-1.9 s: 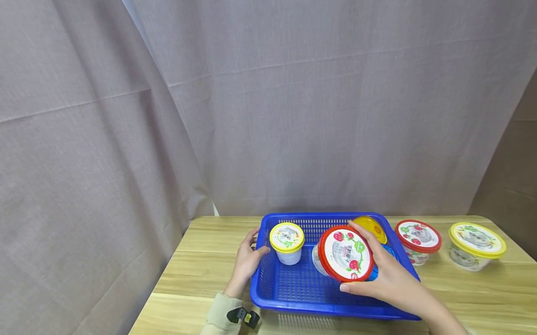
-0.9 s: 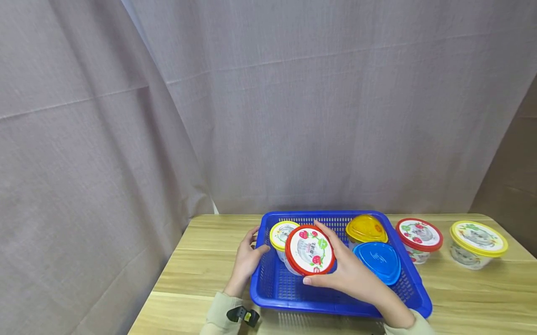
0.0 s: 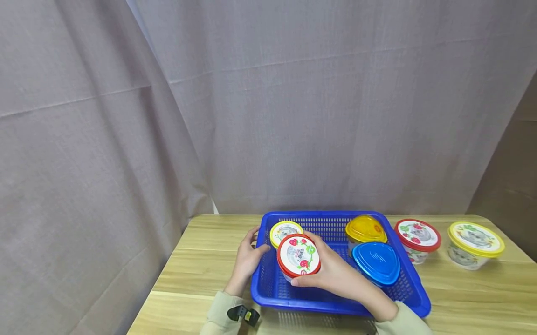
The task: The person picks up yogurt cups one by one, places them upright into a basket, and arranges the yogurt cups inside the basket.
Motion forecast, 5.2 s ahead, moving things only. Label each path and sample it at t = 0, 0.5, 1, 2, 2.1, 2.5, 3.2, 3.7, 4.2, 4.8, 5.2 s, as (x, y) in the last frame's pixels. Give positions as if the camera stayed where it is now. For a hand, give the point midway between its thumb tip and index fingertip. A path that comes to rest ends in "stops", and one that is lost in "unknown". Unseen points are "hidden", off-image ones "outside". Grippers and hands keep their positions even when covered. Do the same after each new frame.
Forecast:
red-lidded strawberry yogurt cup: (299, 258) (294, 268) (288, 272) stops
right hand: (306, 253) (301, 263) (296, 268) (293, 272) (293, 271) (294, 270) (296, 269) (295, 269) (293, 264) (303, 244) (327, 224)

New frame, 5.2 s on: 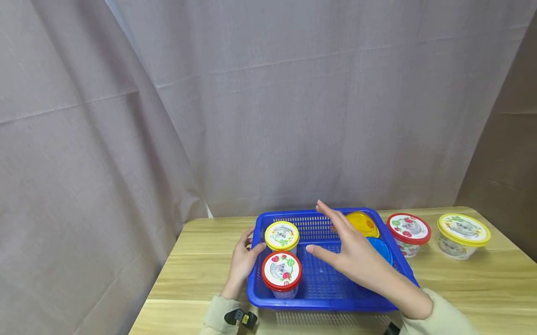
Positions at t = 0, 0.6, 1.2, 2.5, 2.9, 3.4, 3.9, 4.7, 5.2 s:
yellow-lidded round yogurt cup: (461, 235) (461, 235) (461, 235) (459, 235) (459, 235) (459, 235) (460, 236) (468, 223) (443, 207)
right hand: (320, 222) (402, 194) (453, 203) (466, 225) (471, 229) (465, 227) (468, 229) (476, 220) (452, 204)

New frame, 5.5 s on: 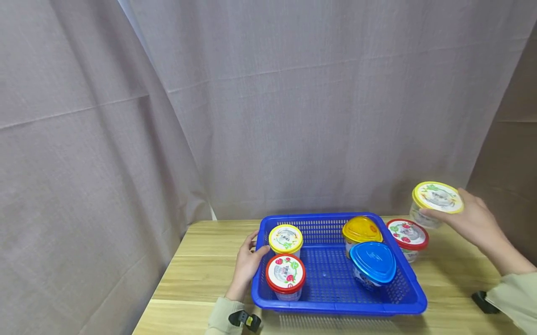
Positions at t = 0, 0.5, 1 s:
yellow-lidded round yogurt cup: (435, 204) (407, 193) (375, 190)
right hand: (444, 200) (422, 188) (390, 186)

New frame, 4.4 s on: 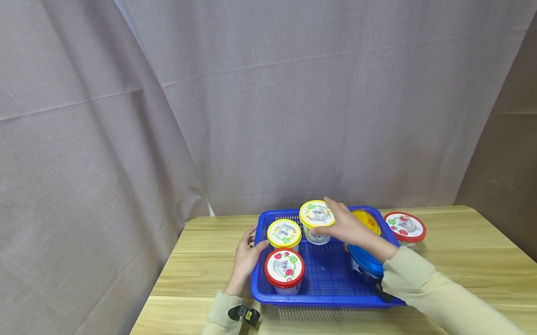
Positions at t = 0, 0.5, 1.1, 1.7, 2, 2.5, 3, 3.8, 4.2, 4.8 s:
yellow-lidded round yogurt cup: (318, 221) (317, 225) (320, 227) (319, 230) (318, 233) stops
right hand: (327, 213) (327, 217) (329, 221) (328, 222) (326, 225) (325, 228) (325, 228) (327, 231) stops

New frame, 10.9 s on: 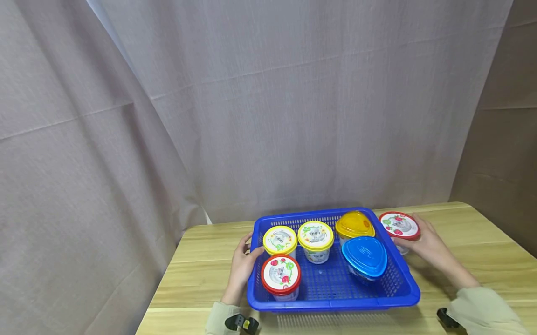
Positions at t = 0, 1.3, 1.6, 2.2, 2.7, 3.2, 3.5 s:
red-lidded strawberry yogurt cup: (399, 232) (404, 232) (410, 228) (416, 207) (395, 198) (359, 205) (339, 212)
right hand: (411, 224) (415, 225) (420, 222) (427, 202) (410, 194) (373, 200) (354, 208)

